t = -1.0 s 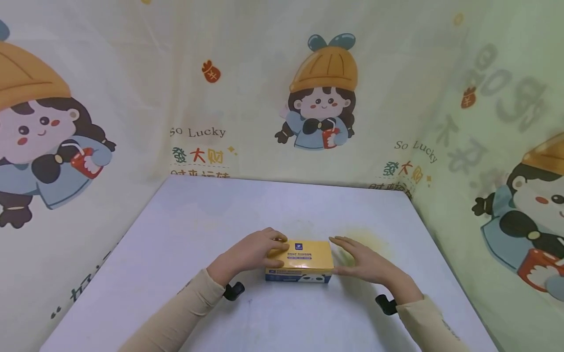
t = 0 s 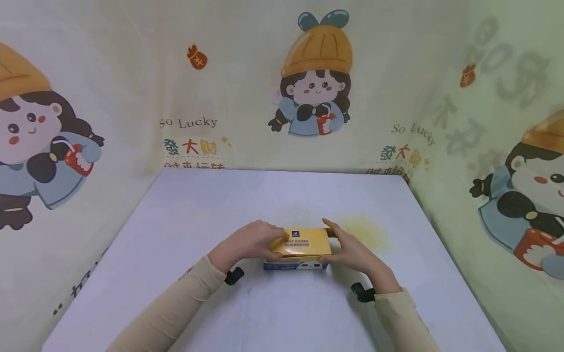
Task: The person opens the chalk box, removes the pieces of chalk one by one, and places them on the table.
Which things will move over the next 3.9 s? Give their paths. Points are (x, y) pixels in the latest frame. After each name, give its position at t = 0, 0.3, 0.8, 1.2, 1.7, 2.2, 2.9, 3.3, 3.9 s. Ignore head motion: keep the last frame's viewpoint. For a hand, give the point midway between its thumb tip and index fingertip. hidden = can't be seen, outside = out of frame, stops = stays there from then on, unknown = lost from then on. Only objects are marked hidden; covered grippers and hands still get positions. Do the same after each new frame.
left hand: (283, 251) (286, 247) (283, 233) (274, 211) (278, 217) (285, 223) (265, 225) (261, 236) (284, 241)
right hand: (320, 241) (322, 238) (323, 234) (325, 236) (324, 238) (322, 229) (336, 226) (340, 242) (325, 245)

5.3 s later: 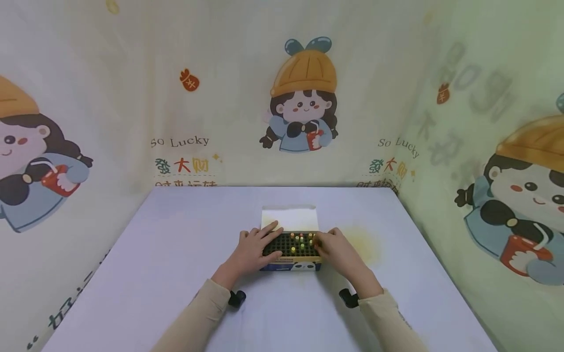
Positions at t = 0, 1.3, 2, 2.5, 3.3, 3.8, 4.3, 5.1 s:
red chalk stick: (316, 245) (316, 242) (321, 236) (332, 231) (348, 233) (359, 241) hidden hidden
right hand: (314, 251) (315, 242) (320, 227) (333, 219) (349, 221) (360, 228) (362, 241) (363, 235)

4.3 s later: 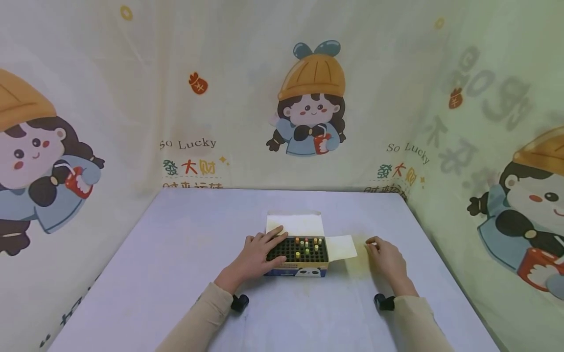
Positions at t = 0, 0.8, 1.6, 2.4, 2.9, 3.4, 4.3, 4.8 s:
yellow chalk stick: (316, 247) (316, 247) (316, 247) (315, 247) (315, 246) (315, 244) (315, 241) (318, 233)
right hand: (369, 247) (370, 241) (331, 232) (315, 251) (315, 250) (315, 242) (314, 237) (316, 232)

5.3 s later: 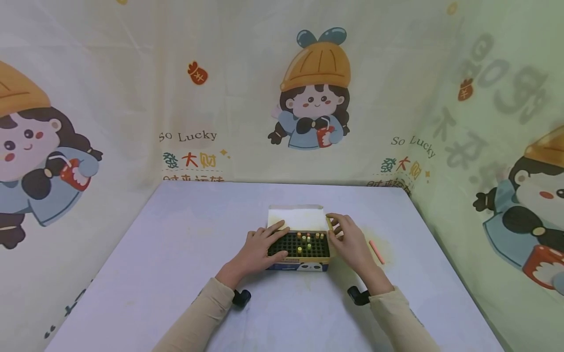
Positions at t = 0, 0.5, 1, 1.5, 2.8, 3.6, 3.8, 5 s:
yellow chalk stick: (330, 227) (349, 233) (363, 245) (369, 247) hidden (374, 253) stops
right hand: (328, 225) (349, 232) (364, 245) (371, 249) (346, 223) (320, 240) stops

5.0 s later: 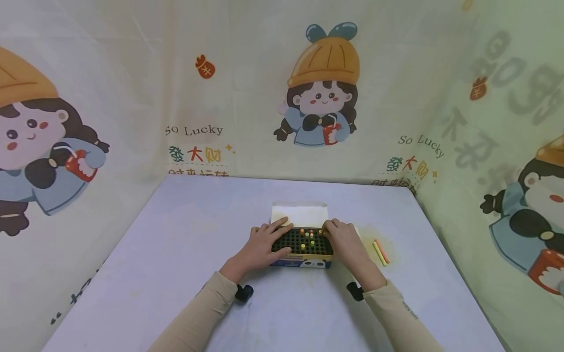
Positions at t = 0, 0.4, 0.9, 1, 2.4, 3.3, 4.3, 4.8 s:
yellow chalk stick: (324, 231) (325, 230) (326, 230) (326, 229) (352, 229) (374, 243) (376, 250) (377, 254)
right hand: (323, 236) (326, 230) (327, 234) (327, 232) (356, 219) (377, 243) (361, 224) (324, 231)

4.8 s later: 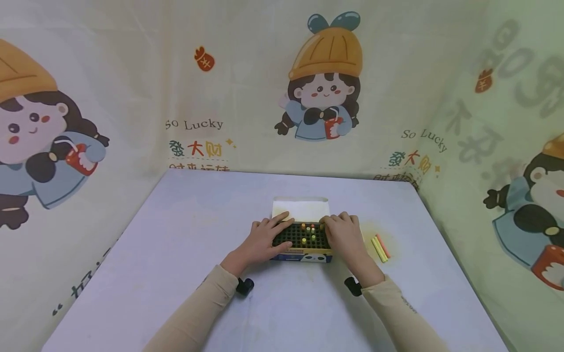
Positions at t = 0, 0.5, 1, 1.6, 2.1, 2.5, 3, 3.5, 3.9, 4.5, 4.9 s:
orange-yellow chalk stick: (322, 226) (322, 226) (321, 226) (322, 225) (321, 224) (321, 223) (335, 212) (379, 215) (377, 237) (369, 242) (367, 242)
right hand: (325, 226) (321, 231) (321, 230) (322, 228) (320, 230) (322, 225) (338, 207) (383, 205) (379, 229) (379, 235) (370, 215)

